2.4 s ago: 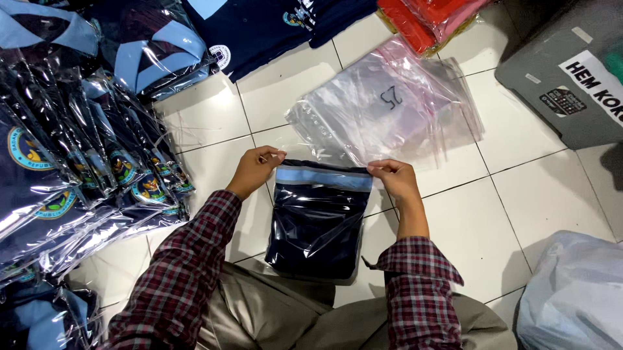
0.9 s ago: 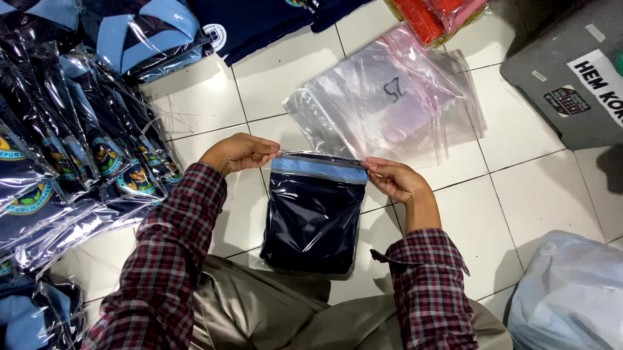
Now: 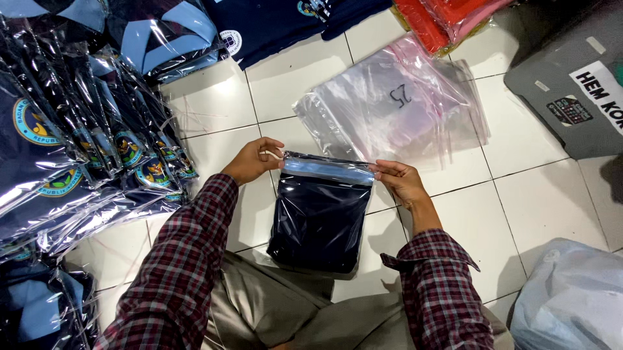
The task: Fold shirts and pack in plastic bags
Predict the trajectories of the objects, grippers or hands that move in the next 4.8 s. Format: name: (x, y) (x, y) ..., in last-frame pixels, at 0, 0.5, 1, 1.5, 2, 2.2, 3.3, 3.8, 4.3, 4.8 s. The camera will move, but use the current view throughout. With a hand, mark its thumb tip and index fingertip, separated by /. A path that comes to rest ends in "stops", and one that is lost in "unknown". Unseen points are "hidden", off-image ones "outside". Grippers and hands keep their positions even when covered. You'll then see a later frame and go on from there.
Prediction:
navy polo shirt in clear bag: (319, 214) (317, 216) (314, 213) (313, 215) (317, 221) (306, 203) (223, 138) (228, 146) stops
clear plastic bag: hidden hidden hidden hidden hidden hidden (369, 119) (390, 161) (392, 223) (354, 205)
left hand: (283, 167)/(283, 147) (278, 164)/(275, 153) (317, 196)/(315, 170) (317, 197)/(317, 170) (295, 185)/(285, 172) (267, 183)/(258, 164) (255, 185)/(247, 158) (289, 193)/(279, 170) (322, 238)/(318, 201) (300, 211)/(287, 178)
right hand: (374, 178)/(377, 160) (375, 178)/(388, 165) (320, 193)/(327, 168) (319, 190)/(327, 167) (351, 192)/(358, 188) (354, 185)/(361, 179) (363, 149)/(384, 136) (378, 163)/(381, 163) (485, 222)/(479, 225) (426, 185)/(426, 182)

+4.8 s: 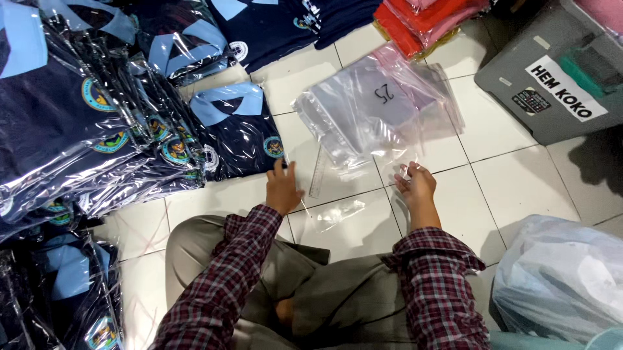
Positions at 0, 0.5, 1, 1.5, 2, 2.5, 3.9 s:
clear plastic bag: (350, 185) (354, 179) (337, 182) (361, 155) (350, 165) (337, 193) (342, 217)
navy polo shirt with light blue collar: (265, 26) (265, 26) (265, 26) (267, 4) (270, 14) (273, 47) (260, 184)
left hand: (303, 192)/(291, 162) (303, 186)/(292, 179) (331, 182)/(321, 175) (278, 65)/(270, 52) (271, 45)/(266, 31) (249, 89)/(261, 76) (343, 207)/(341, 198)
right hand: (413, 165)/(414, 163) (405, 171)/(430, 180) (328, 173)/(331, 169) (362, 161)/(365, 148) (362, 157)/(355, 154) (306, 201)/(310, 196) (352, 215)/(344, 206)

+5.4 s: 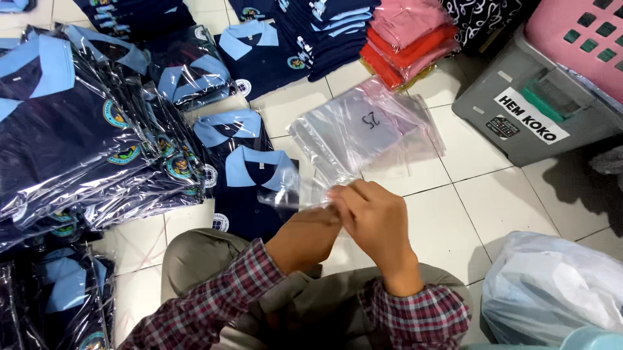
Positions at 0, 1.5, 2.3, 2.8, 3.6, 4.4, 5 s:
clear plastic bag: (307, 194) (281, 216) (297, 222) (298, 227) (319, 224) (305, 224) (304, 210)
left hand: (333, 228)/(340, 216) (260, 183)/(283, 168) (319, 170)/(328, 186) (284, 164)/(324, 156) (295, 178)/(349, 185) (304, 172)/(337, 165) (281, 167)/(297, 143)
right hand: (332, 193)/(334, 198) (271, 274)/(276, 276) (276, 271)/(275, 276) (352, 219)/(366, 204) (380, 179)/(390, 174) (373, 211)/(372, 207) (373, 215)/(374, 213)

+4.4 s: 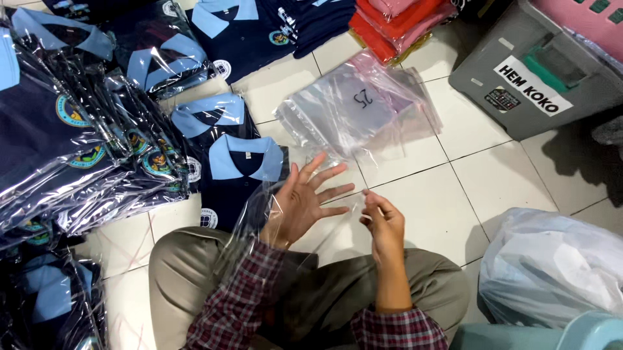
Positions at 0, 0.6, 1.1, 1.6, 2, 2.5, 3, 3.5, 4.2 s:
clear plastic bag: (297, 214) (296, 200) (343, 204) (348, 186) (269, 150) (217, 115) (210, 124) stops
navy polo shirt with light blue collar: (241, 185) (241, 185) (241, 185) (241, 185) (241, 185) (236, 185) (311, 170) (334, 162) (342, 150)
left hand: (291, 164)/(327, 153) (264, 160)/(281, 131) (371, 205)/(392, 188) (289, 180)/(279, 159) (220, 121)/(223, 124) (203, 161)/(198, 151) (320, 168)/(325, 144) (334, 164)/(343, 152) (346, 175)/(352, 176)
right hand: (368, 198)/(367, 194) (367, 203)/(368, 201) (410, 163)/(410, 163) (427, 149)/(420, 145) (329, 197)/(327, 196) (277, 210)/(292, 202) (350, 171)/(348, 158) (317, 185)/(315, 168) (312, 215)/(301, 192)

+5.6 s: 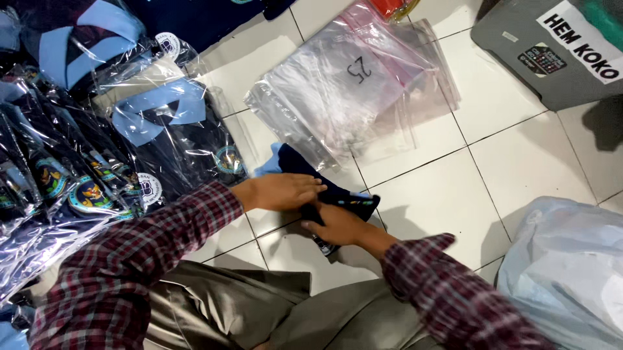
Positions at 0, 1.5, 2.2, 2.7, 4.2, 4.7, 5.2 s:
clear plastic bag: (167, 119) (167, 113) (173, 110) (206, 118) (232, 208) (245, 229) (223, 253)
navy polo shirt with light blue collar: (316, 196) (310, 283) (295, 315) (272, 321) outside outside (341, 342)
left hand: (305, 204)/(316, 196) (225, 200)/(202, 188) (208, 180)/(201, 171) (198, 160)/(203, 167) (243, 268)/(218, 254) (208, 269)/(209, 284) (202, 289)/(191, 293)
right hand: (306, 222)/(301, 207) (332, 218)/(335, 199) (356, 224)/(348, 196) (351, 227)/(333, 198) (393, 232)/(361, 196) (386, 227)/(363, 196) (372, 212)/(368, 196)

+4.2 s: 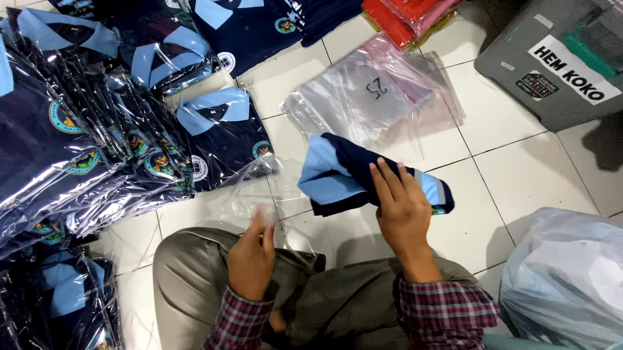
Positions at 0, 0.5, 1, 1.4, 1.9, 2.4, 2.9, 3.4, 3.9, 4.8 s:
clear plastic bag: (261, 199) (266, 220) (243, 236) (286, 185) (309, 103) (286, 137) (294, 162) (296, 130) (278, 126) (343, 122)
navy polo shirt with light blue collar: (370, 183) (368, 178) (379, 175) (423, 184) (426, 194) (416, 190) (401, 189) (318, 211) (332, 189) (343, 185)
left hand: (273, 230)/(256, 211) (246, 226)/(245, 239) (246, 226)/(237, 230) (291, 157)/(289, 147) (267, 80)/(263, 76) (270, 175)/(263, 177) (286, 164)/(283, 163) (301, 142)/(294, 133) (284, 144)/(280, 149) (307, 190)/(314, 186)
right hand: (399, 200)/(374, 165) (394, 196)/(375, 166) (383, 191)/(380, 175) (407, 207)/(417, 182) (422, 225)/(413, 211) (405, 215)/(410, 186) (394, 211)/(396, 196) (343, 212)/(319, 202) (358, 202)/(340, 180) (353, 210)/(353, 195)

